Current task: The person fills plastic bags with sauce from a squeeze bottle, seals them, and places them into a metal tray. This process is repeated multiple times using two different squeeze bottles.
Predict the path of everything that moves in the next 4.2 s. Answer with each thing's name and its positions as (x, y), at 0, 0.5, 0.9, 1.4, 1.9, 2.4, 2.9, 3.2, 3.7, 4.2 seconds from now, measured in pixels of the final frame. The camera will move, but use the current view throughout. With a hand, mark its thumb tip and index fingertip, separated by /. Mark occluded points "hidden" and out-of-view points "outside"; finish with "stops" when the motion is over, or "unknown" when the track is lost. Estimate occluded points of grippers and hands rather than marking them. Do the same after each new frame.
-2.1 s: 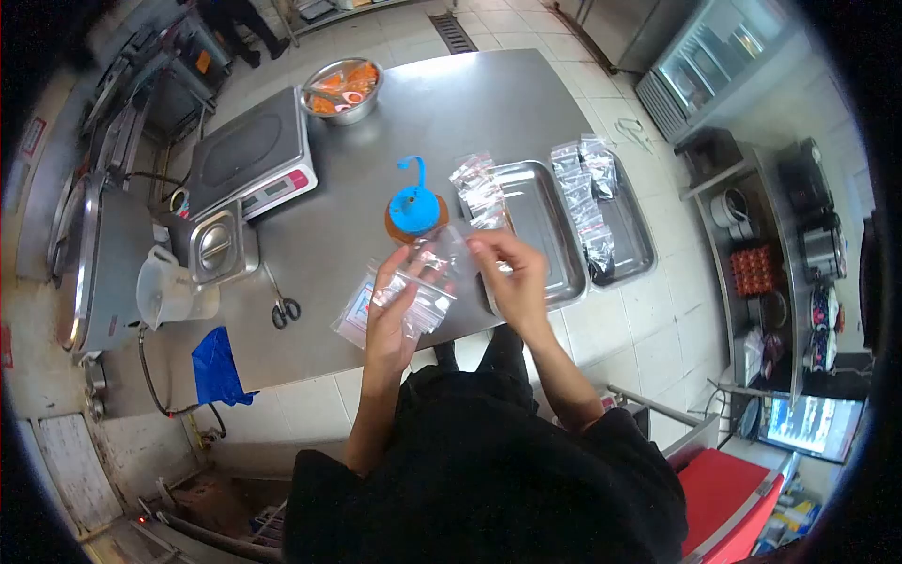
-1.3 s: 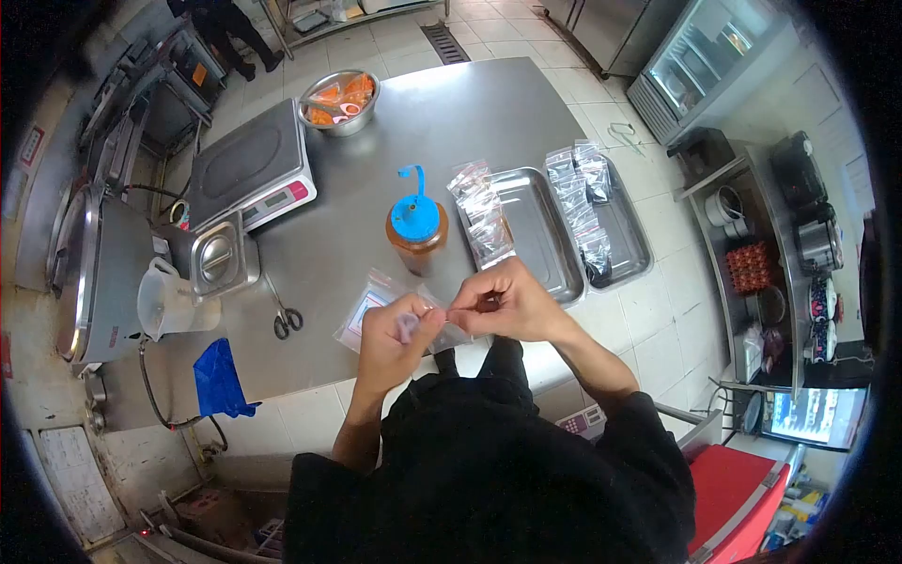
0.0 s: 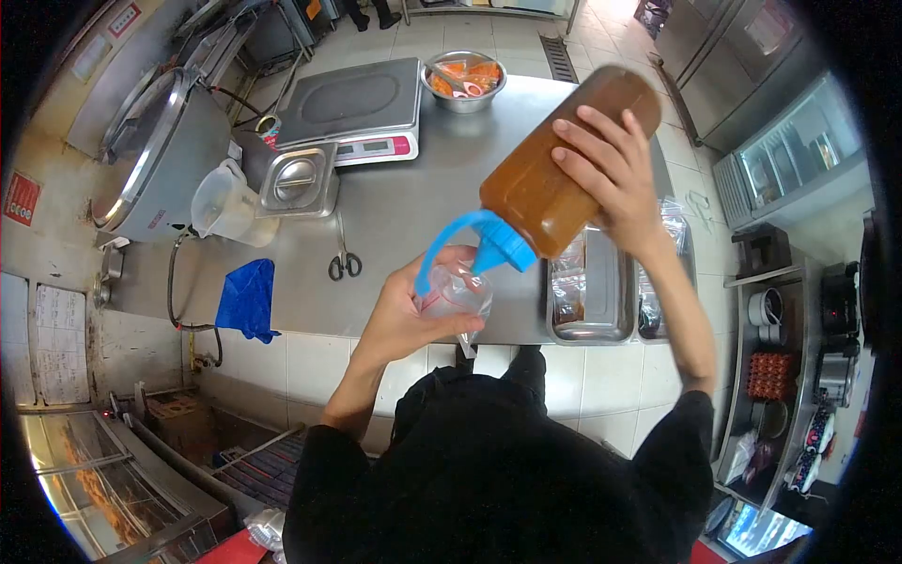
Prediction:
sauce squeeze bottle with blue cap: (564, 169) (569, 171) (518, 228) stops
bunch of empty clear zip bags: (437, 296) (452, 283) (451, 280) (462, 298) (474, 326) (470, 323) (481, 331) (488, 333) (535, 281) (519, 298)
small clear zip bag: (464, 296) (475, 288) (475, 277) (534, 300) (540, 320) (546, 324) (536, 320) (558, 322) (627, 309) (570, 298)
left hand: (482, 325)/(473, 258) (491, 314)/(485, 256) (492, 294)/(479, 250) (514, 291)/(508, 275) (523, 309)/(515, 300) (528, 306)/(515, 301) (540, 312)/(524, 298) (541, 316)/(526, 313) (559, 271)/(553, 258) (524, 270)/(538, 256)
right hand: (571, 182)/(555, 152) (581, 185)/(563, 166) (499, 253)/(533, 208) (543, 313)/(549, 298) (557, 314)/(565, 303) (555, 316)/(563, 305) (536, 311)/(547, 302) (582, 320)/(590, 316) (638, 311)/(637, 309) (539, 295)/(541, 286)

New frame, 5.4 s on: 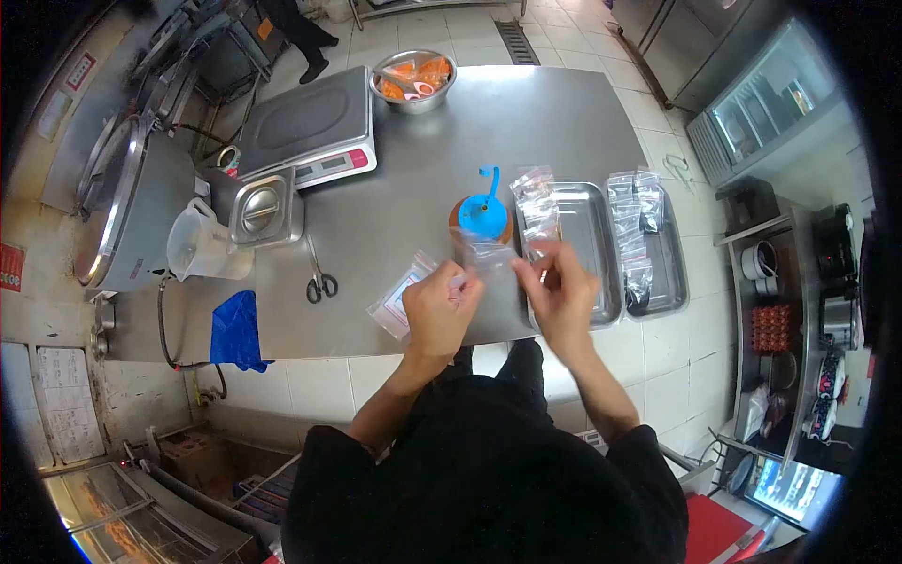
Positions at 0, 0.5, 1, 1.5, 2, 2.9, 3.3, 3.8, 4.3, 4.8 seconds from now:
sauce squeeze bottle with blue cap: (482, 226) (482, 226) (487, 201) (532, 150) (479, 235) stops
bunch of empty clear zip bags: (455, 286) (432, 309) (385, 321) (404, 330) (408, 306) (433, 354) (435, 358) (501, 294) (471, 309) (474, 304)
small clear zip bag: (488, 264) (456, 304) (415, 313) (445, 322) (437, 294) (490, 322) (486, 325) (555, 293) stops
left hand: (486, 280)/(471, 286) (462, 322)/(450, 281) (431, 338)/(413, 294) (460, 356)/(447, 297) (451, 311)/(439, 273) (473, 320)/(463, 314) (478, 326)/(457, 326) (532, 280)/(517, 288) (466, 278)/(473, 279) (464, 274)/(471, 257)
right hand: (520, 264)/(534, 260) (492, 265)/(545, 205) (493, 213)/(480, 164) (534, 186)/(515, 182) (465, 269)/(488, 212) (485, 327)/(489, 317) (493, 332)/(496, 326) (591, 297)/(604, 295) (572, 273)/(577, 261) (516, 282)/(516, 274)

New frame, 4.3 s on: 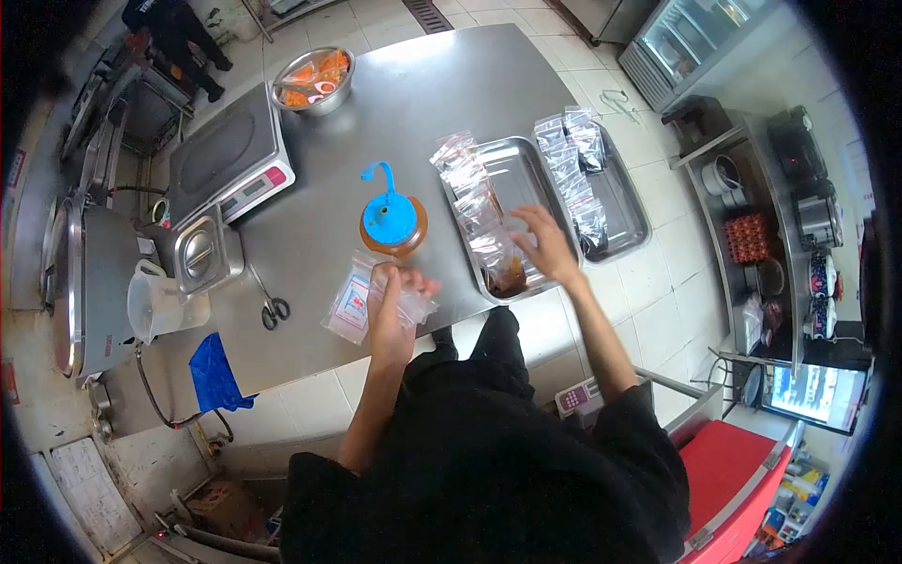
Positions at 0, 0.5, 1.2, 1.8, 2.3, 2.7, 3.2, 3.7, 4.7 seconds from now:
sauce squeeze bottle with blue cap: (393, 226) (393, 226) (393, 226) (393, 226) (393, 226) (393, 226) (393, 226) (386, 214) (385, 177)
bunch of empty clear zip bags: (406, 302) (403, 298) (369, 316) (349, 317) (369, 312) (352, 294) (328, 308) (306, 323) (311, 337)
small clear zip bag: hidden (415, 278) (407, 320) (417, 254) (395, 282) (366, 271) (365, 308) (320, 314) (333, 343)
left hand: (393, 272)/(400, 271) (383, 271)/(389, 250) (401, 297)/(405, 313) (363, 294)/(359, 312) (386, 298)/(378, 296) (376, 276)/(351, 258) (384, 292)/(355, 260) (342, 313)/(315, 278) (350, 326)/(338, 291)
right hand: (512, 234)/(515, 220) (439, 265)/(437, 257) (417, 318)/(417, 297) (437, 250)/(443, 244) (420, 281)/(422, 268) (394, 306)/(393, 261) (409, 312)/(398, 294) (388, 253)/(396, 186) (421, 176)/(383, 168)

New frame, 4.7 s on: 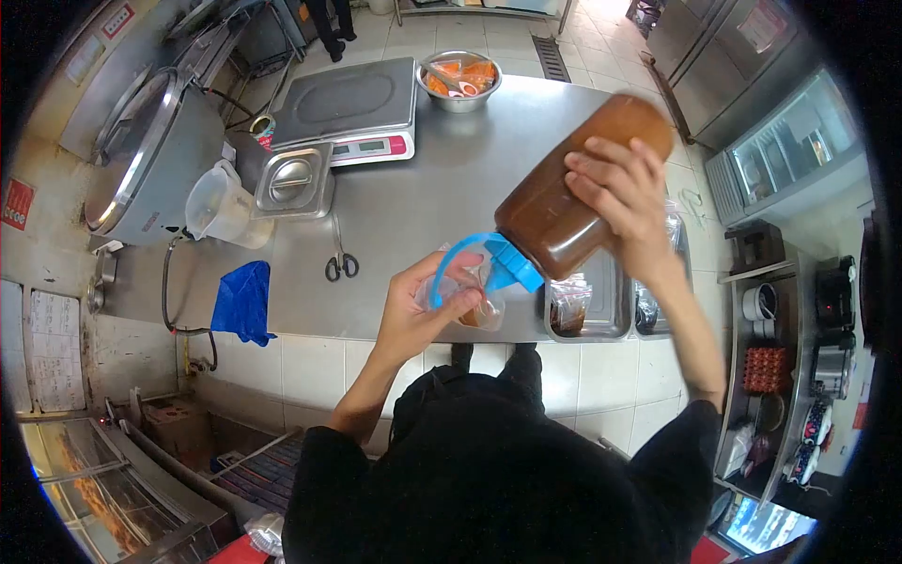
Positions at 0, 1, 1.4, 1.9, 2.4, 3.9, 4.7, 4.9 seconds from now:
sauce squeeze bottle with blue cap: (578, 190) (509, 240) stops
bunch of empty clear zip bags: (434, 293) (469, 311) (491, 324) (506, 342) (520, 341) (475, 255) (475, 462) hidden
small clear zip bag: (478, 302) (520, 313) (527, 321) (538, 339) (549, 335) (601, 213) stops
small clear zip bag: hidden hidden hidden hidden hidden (519, 245) (415, 456) (409, 551)
left hand: (479, 297)/(478, 263) (506, 293)/(510, 283) (529, 303)/(530, 296) (552, 329)/(538, 318) (578, 323)/(556, 315) (494, 238)/(495, 222) (456, 470)/(460, 462) (412, 548)/(422, 536)
right hand: (591, 202)/(576, 182) (564, 309)/(571, 297) (552, 318)/(556, 307) (545, 333)/(551, 325) (606, 323)/(616, 312) (544, 229)/(548, 215) (391, 442)/(376, 426) (405, 549)/(377, 548)

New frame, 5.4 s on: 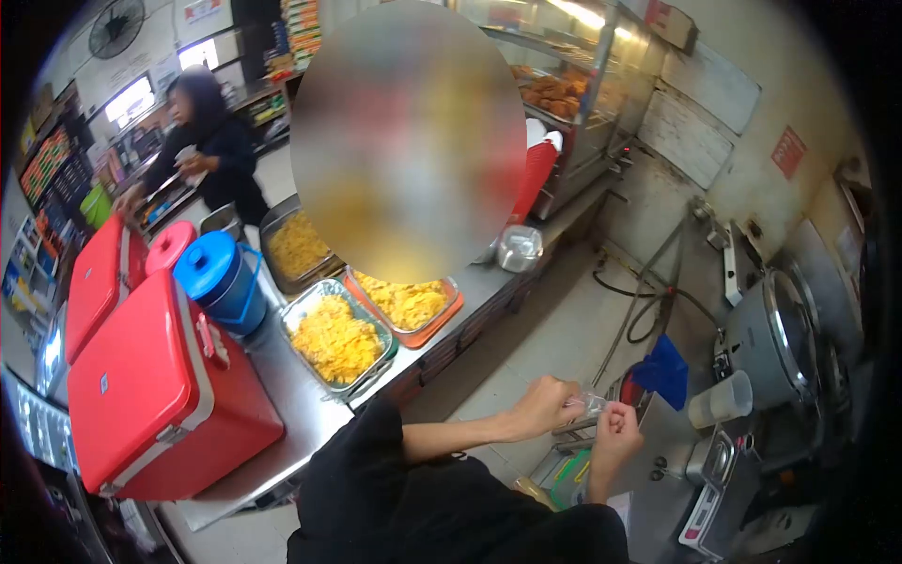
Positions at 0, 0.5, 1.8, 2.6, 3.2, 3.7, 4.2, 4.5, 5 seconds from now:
small clear zip bag: (592, 406) (563, 510) (595, 559) outside (572, 498) (554, 465) (584, 523) outside outside
left hand: (579, 406)/(571, 400) (590, 505)/(616, 502) outside outside (552, 527)/(576, 503) (543, 494)/(544, 485) (577, 542)/(579, 532) outside outside
right hand: (607, 408)/(609, 412) (600, 505)/(594, 501) outside outside (571, 517)/(570, 513) (563, 488)/(564, 486) (594, 539)/(597, 542) outside outside

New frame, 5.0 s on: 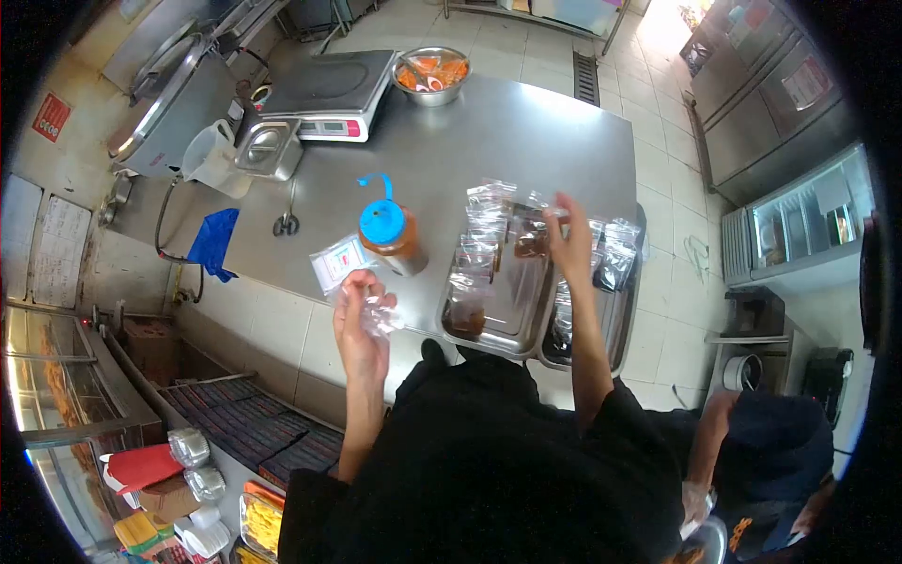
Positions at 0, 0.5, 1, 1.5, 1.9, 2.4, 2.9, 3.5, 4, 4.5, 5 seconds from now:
sauce squeeze bottle with blue cap: (392, 237) (392, 237) (392, 237) (392, 237) (392, 237) (392, 237) (382, 228) (233, 156) (329, 237) (373, 264) (327, 310)
bunch of empty clear zip bags: (375, 314) (364, 278) hidden hidden hidden hidden hidden hidden hidden hidden hidden
small clear zip bag: hidden (395, 252) (428, 251) (410, 261) (412, 252) (371, 284) (302, 301) (287, 327) (303, 333) (337, 315) (324, 360)
left hand: (349, 286)/(363, 274) (369, 263)/(384, 256) (421, 283)/(426, 285) (401, 255)/(408, 267) (404, 277)/(398, 286) (377, 297)/(347, 271) (311, 321)/(291, 295) (313, 348)/(284, 305) (318, 330)/(303, 308) (351, 315)/(310, 299) (298, 376)/(295, 367)
right hand: (549, 210)/(554, 200) (412, 225)/(405, 222) (435, 205)/(441, 181) (425, 282)/(415, 255) (418, 222)/(423, 217) (365, 280)/(358, 251) (379, 259)/(387, 204) (271, 158)/(223, 181) (350, 220)/(306, 194) (380, 262)/(384, 204) (341, 342)/(338, 333)

